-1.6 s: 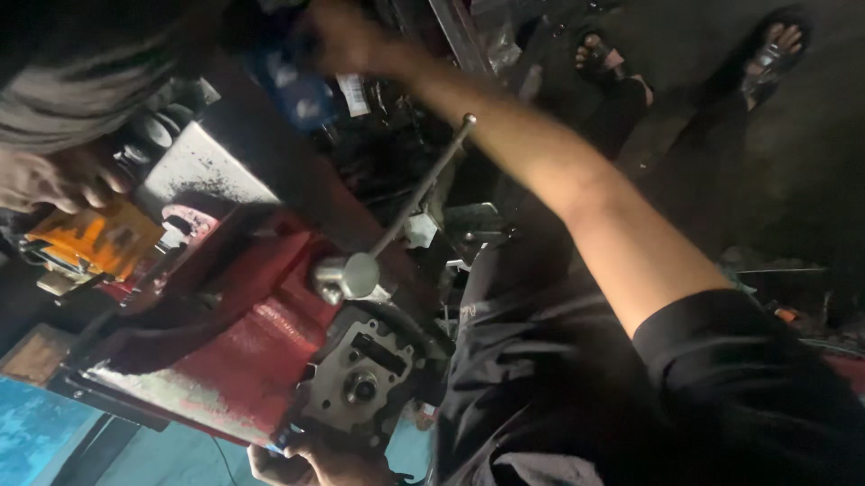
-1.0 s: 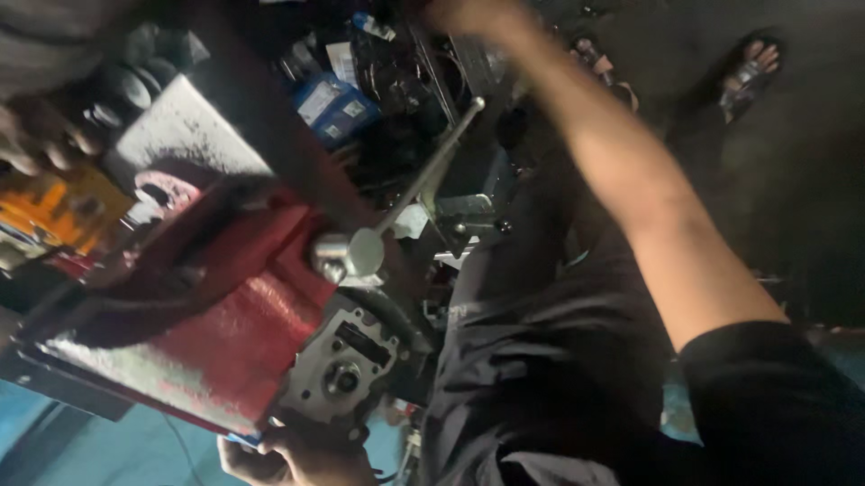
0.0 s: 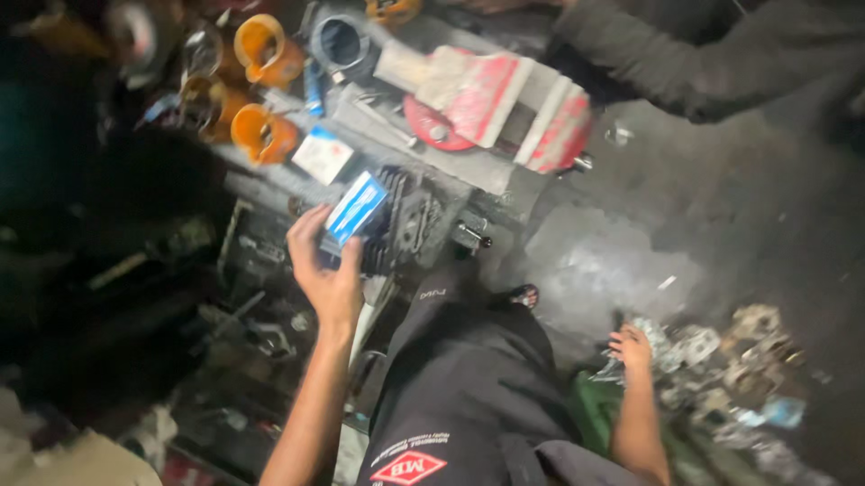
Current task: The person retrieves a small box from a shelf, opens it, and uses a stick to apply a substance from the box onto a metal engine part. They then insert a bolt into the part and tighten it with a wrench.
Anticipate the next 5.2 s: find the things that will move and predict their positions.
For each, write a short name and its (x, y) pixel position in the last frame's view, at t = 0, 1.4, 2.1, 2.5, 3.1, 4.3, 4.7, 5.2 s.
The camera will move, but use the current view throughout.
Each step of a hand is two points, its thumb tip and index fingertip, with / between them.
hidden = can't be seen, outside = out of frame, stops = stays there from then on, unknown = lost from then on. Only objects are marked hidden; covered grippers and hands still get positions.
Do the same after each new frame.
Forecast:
blue and white cardboard box: (355, 208) (294, 204) (297, 28) (318, 42) (318, 42) hidden hidden hidden
left hand: (355, 240)/(327, 216) (315, 224)/(249, 189) (315, 49)/(268, 20) (299, 99)/(234, 62) (312, 299)/(287, 289) outside outside outside
right hand: (619, 315)/(619, 310) (564, 305)/(561, 304) (568, 335)/(562, 330) (546, 331)/(544, 324) (521, 221)/(517, 221) outside outside outside

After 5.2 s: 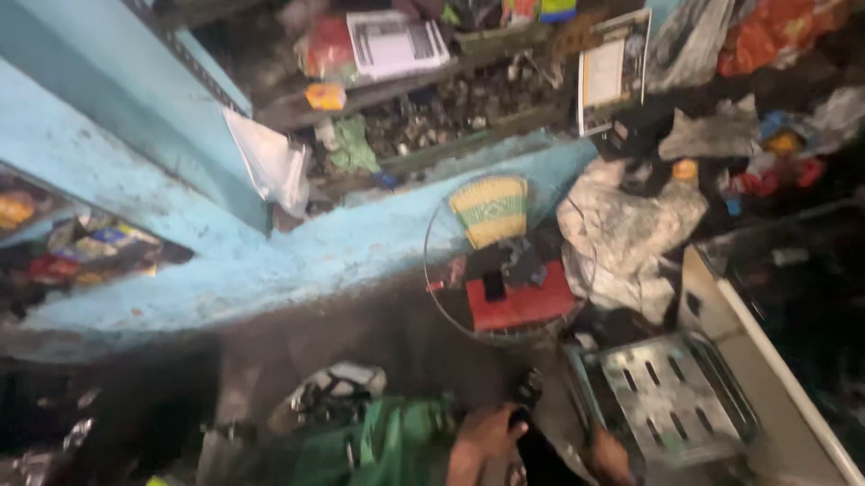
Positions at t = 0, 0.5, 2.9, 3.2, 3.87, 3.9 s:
stack of printed papers in clear plastic: (396, 43) (396, 43) (396, 43) (396, 43) (485, 22) (488, 18)
left hand: (521, 432)/(512, 416) (479, 402)/(469, 386) (364, 319)/(363, 303) (372, 322)/(371, 313) (375, 296)/(374, 281) (375, 295)/(372, 280)
right hand: (560, 419)/(588, 381) (543, 402)/(551, 369) unknown

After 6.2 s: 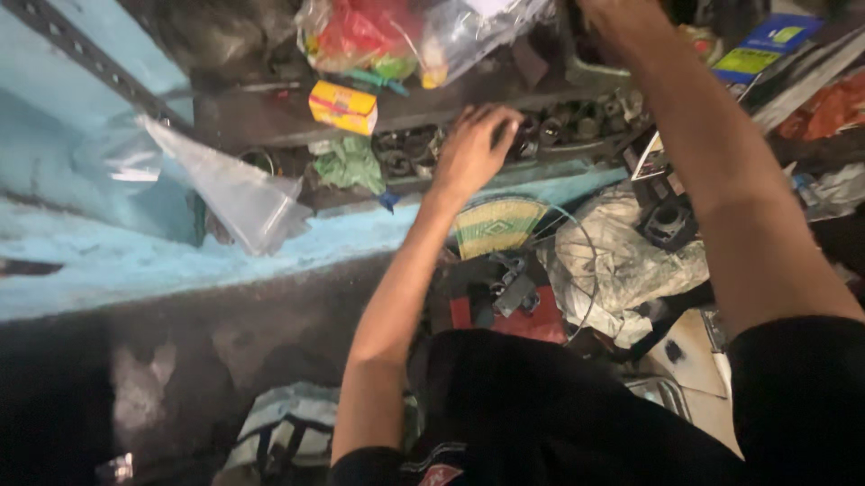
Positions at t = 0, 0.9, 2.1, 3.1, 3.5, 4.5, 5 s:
small blue and yellow matchbox: hidden hidden (549, 179) outside outside outside hidden
stack of printed papers in clear plastic: (484, 24) (510, 67) (509, 129) (660, 228) hidden hidden hidden
left hand: (517, 123)/(517, 117) (515, 76)/(505, 55) (540, 194)/(539, 175) outside outside outside unknown
right hand: (574, 25)/(581, 8) (557, 26)/(547, 5) (563, 111)/(539, 70) outside outside outside unknown

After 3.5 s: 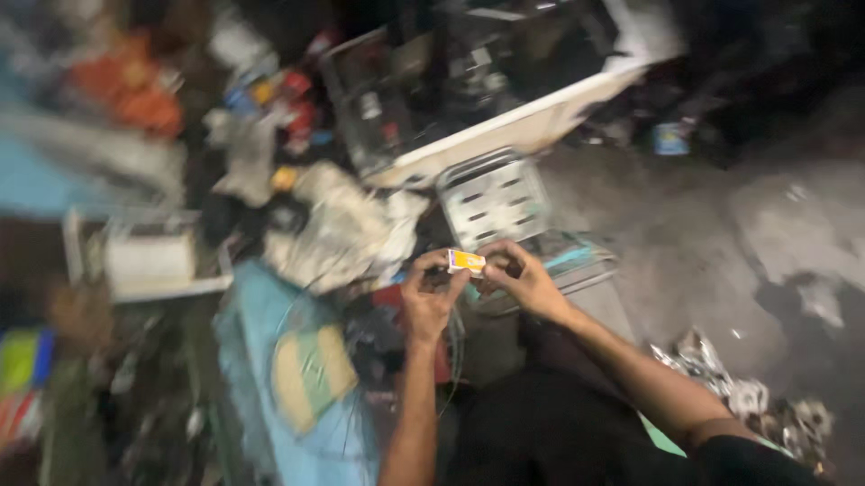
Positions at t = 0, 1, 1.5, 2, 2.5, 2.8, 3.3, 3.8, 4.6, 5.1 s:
small blue and yellow matchbox: (466, 262) (500, 177) (544, 149) (695, 114) (624, 72) (617, 2) hidden hidden hidden hidden
wooden matchstick: hidden hidden hidden (742, 61) (742, 30) (756, 5) outside outside outside outside
left hand: (460, 273)/(443, 262) (506, 191)/(493, 172) (547, 160)/(536, 145) (698, 126)/(699, 91) (639, 79)/(627, 63) (631, 7)/outside outside (601, 30)/(598, 30) outside outside
right hand: (479, 269)/(473, 252) (516, 185)/(520, 178) (562, 155)/(569, 150) (754, 68)/(751, 67) (748, 37)/(753, 39) (763, 11)/(773, 6) outside outside outside outside

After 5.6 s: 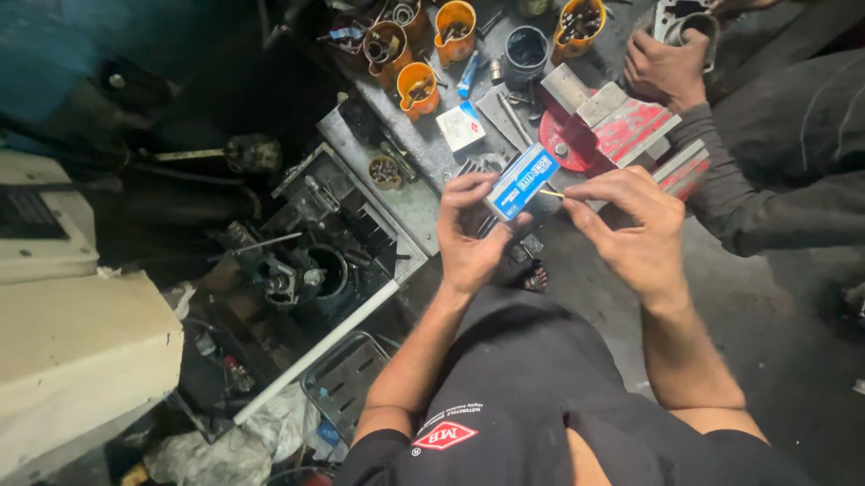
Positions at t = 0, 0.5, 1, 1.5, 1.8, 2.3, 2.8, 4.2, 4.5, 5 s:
blue and white cardboard box: (522, 184) (534, 184) (537, 188) (540, 190) (545, 186) (552, 191) stops
wooden matchstick: (551, 193) (551, 182) (562, 185) (556, 194) (557, 186) (569, 188) (560, 196) (571, 194) (560, 189) (571, 186)
left hand: (523, 221)/(490, 188) (536, 227)/(507, 197) (539, 231)/(509, 199) (541, 231)/(513, 203) (543, 232)/(519, 203) stops
right hand: (569, 204)/(575, 189) (565, 195)/(571, 179) (578, 188)/(584, 180) (571, 199)/(574, 183) (574, 198)/(580, 182) (585, 195)/(589, 180) (575, 206)/(579, 194) (584, 200)/(590, 190) (574, 204)/(579, 193) (582, 194)/(590, 183)

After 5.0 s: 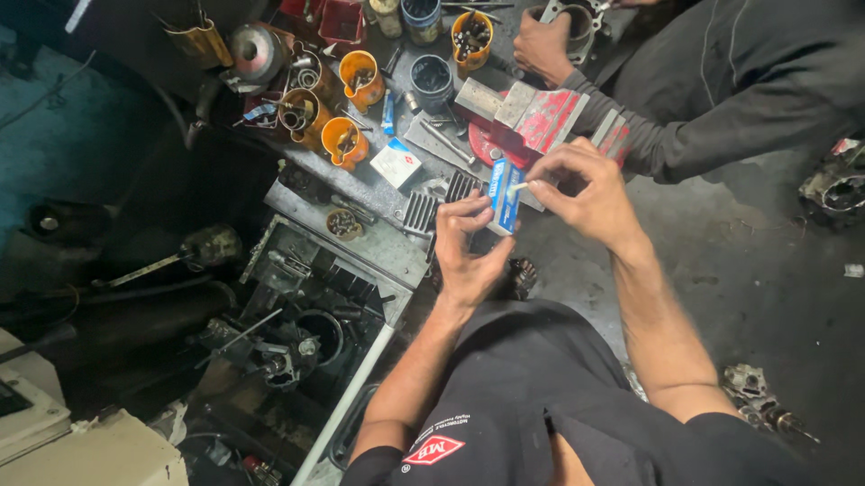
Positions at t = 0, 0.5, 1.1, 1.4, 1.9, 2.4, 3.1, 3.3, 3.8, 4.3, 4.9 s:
left hand: (513, 229)/(485, 217) (513, 227)/(486, 216) (514, 222)/(481, 217) (516, 227)/(478, 218) (515, 228)/(478, 219) (514, 230)/(479, 222) (512, 229)/(478, 222) (513, 230)/(482, 220) (517, 226)/(480, 218) (520, 234)/(482, 222) (525, 242)/(493, 228)
right hand: (533, 190)/(536, 178) (530, 206)/(527, 192) (531, 202)/(531, 191) (529, 196)/(530, 183) (533, 196)/(533, 185) (522, 204)/(524, 193) (530, 207)/(533, 194) (533, 208)/(536, 196) (542, 203)/(548, 193) stops

